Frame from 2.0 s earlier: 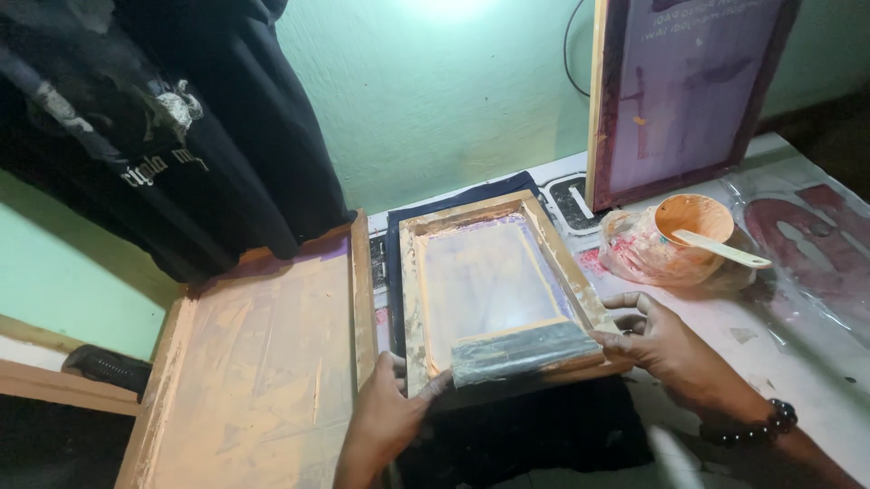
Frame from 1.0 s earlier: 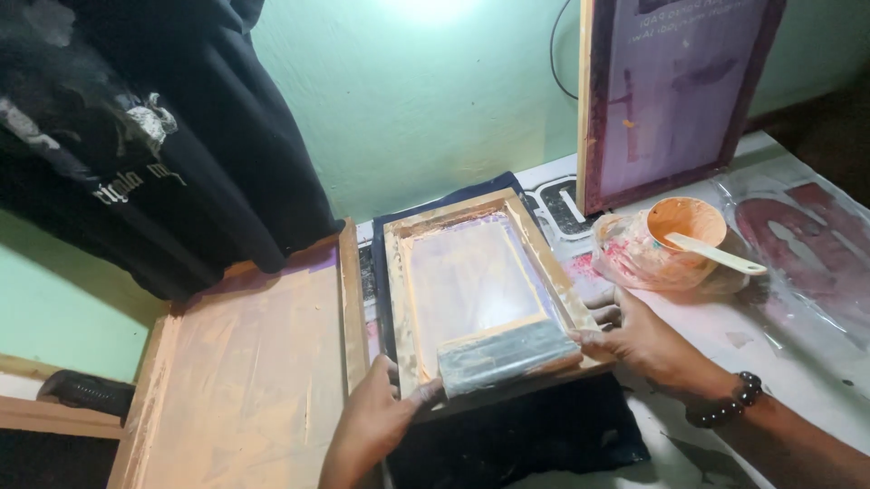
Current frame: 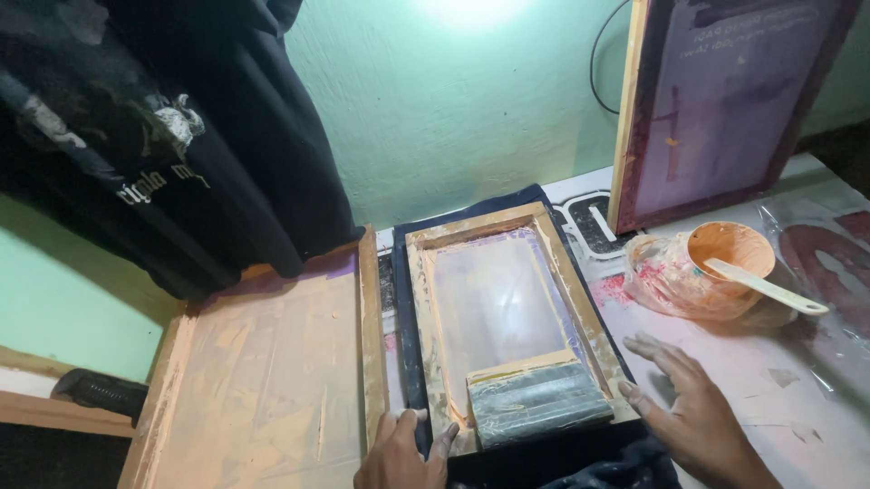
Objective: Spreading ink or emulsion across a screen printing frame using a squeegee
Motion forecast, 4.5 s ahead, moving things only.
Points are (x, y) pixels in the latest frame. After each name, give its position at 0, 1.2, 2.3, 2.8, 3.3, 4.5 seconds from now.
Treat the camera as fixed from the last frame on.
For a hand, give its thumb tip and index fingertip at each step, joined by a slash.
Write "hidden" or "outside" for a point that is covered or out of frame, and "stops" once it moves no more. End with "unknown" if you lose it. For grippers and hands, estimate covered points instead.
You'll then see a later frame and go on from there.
gray metal squeegee: (537, 399) (485, 256) (545, 353) (508, 261) (515, 304) (485, 263)
left hand: (454, 423)/(422, 423) (473, 422)/(444, 384) (476, 461)/(415, 417) (484, 462)/(414, 417) (481, 459)/(412, 408) (485, 456)/(414, 409)
right hand: (615, 391)/(615, 342) (490, 251)/(487, 251) (534, 345)/(545, 355) (516, 263)/(515, 260) (519, 292)/(515, 301) (494, 260)/(491, 264)

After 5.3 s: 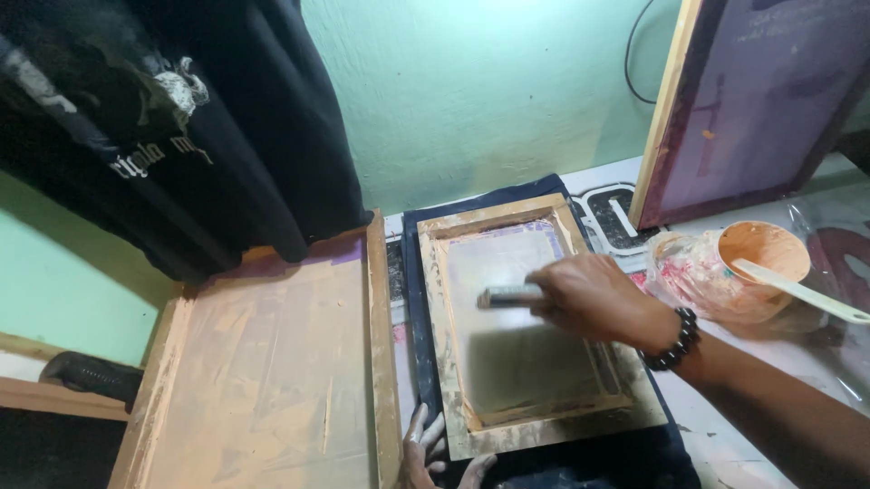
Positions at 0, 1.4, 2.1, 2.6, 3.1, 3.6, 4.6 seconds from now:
gray metal squeegee: (541, 296) (547, 374) (523, 285) (533, 320) (499, 248) (524, 386) (529, 305)
left hand: (492, 459)/(419, 410) (413, 436)/(422, 418) (475, 460)/(416, 418) (484, 461)/(411, 415) unknown
right hand: (544, 308)/(537, 305) (538, 361)/(541, 362) (532, 288)/(524, 294) (518, 302)/(536, 324) (491, 262)/(499, 255) (514, 382)/(515, 376) (531, 296)/(531, 305)

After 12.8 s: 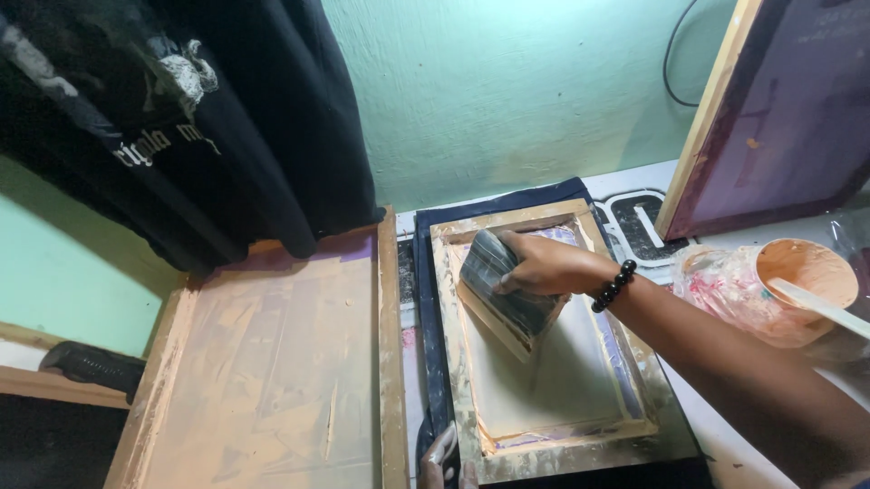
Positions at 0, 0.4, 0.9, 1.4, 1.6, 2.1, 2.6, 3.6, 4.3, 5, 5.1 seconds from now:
gray metal squeegee: (510, 292) (525, 319) (544, 368) (552, 392) (555, 383) (568, 290) (599, 287) (535, 387) (542, 380) (603, 350) (608, 326)
right hand: (496, 290)/(492, 263) (512, 315)/(504, 287) (531, 365)/(510, 330) (539, 386)/(516, 366) (540, 377)/(513, 366) (566, 298)/(554, 235) (618, 295)/(572, 230) (540, 384)/(539, 397) (534, 397)/(537, 411) (607, 386)/(605, 393) (618, 376)/(587, 371)

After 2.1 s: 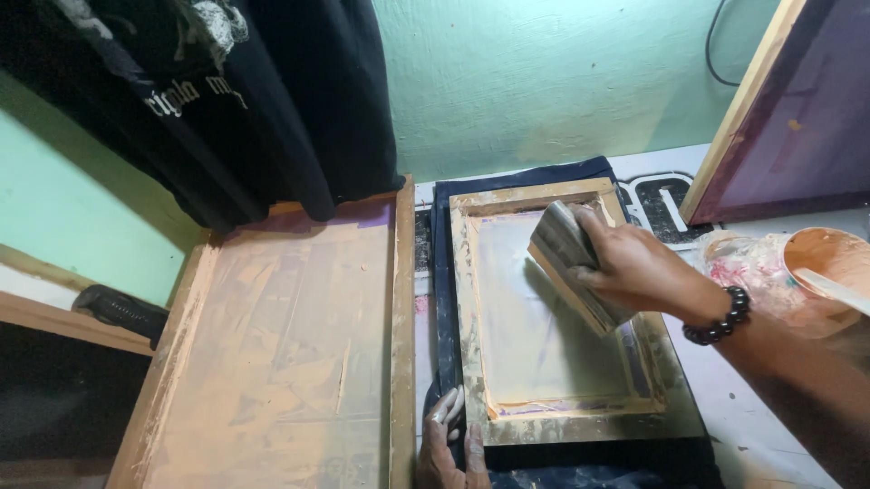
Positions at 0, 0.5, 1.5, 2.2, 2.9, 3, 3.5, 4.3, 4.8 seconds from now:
gray metal squeegee: (582, 269) (615, 267) (542, 361) (550, 356) (613, 330) (620, 306) (637, 286) (573, 276) (614, 244)
right hand: (579, 277)/(572, 214) (633, 276)/(590, 209) (548, 359)/(546, 371) (540, 372)/(543, 386) (614, 366)/(612, 373) (627, 356)/(595, 350) (620, 292)/(598, 261) (523, 254)/(546, 265) (599, 244)/(627, 217)

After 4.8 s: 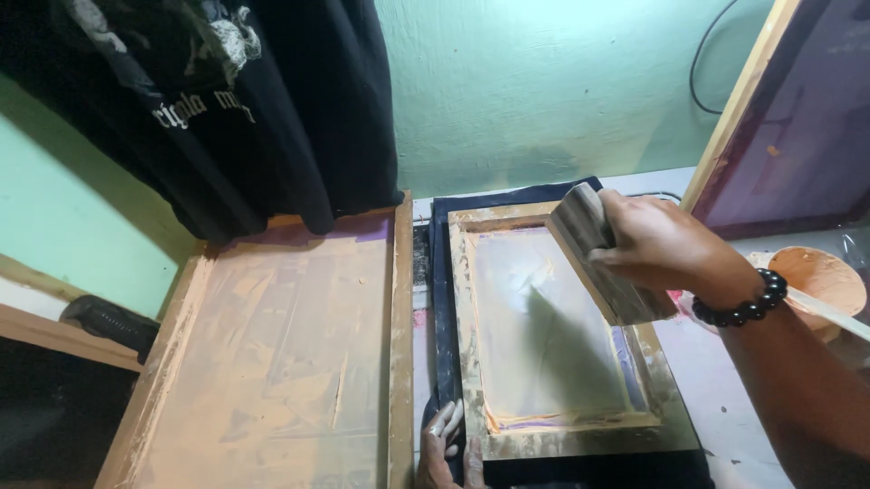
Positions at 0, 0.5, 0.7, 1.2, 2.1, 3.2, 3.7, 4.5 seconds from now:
gray metal squeegee: (609, 258) (561, 262) (548, 306) (556, 308) (564, 318) (562, 374) (560, 326) (561, 368)
left hand: (475, 439)/(450, 405) (474, 437)/(447, 405) (471, 438)/(449, 406) (475, 443)/(446, 411) (473, 440)/(447, 408) (469, 445)/(441, 413) (474, 446)/(446, 414) (460, 448)/(437, 418)
right hand: (596, 258)/(622, 232) (557, 253)/(548, 243) (541, 308)/(524, 294) (551, 319)/(534, 305) (561, 325)/(544, 322) (534, 365)/(541, 369) (551, 341)/(534, 329) (542, 381)/(537, 363)

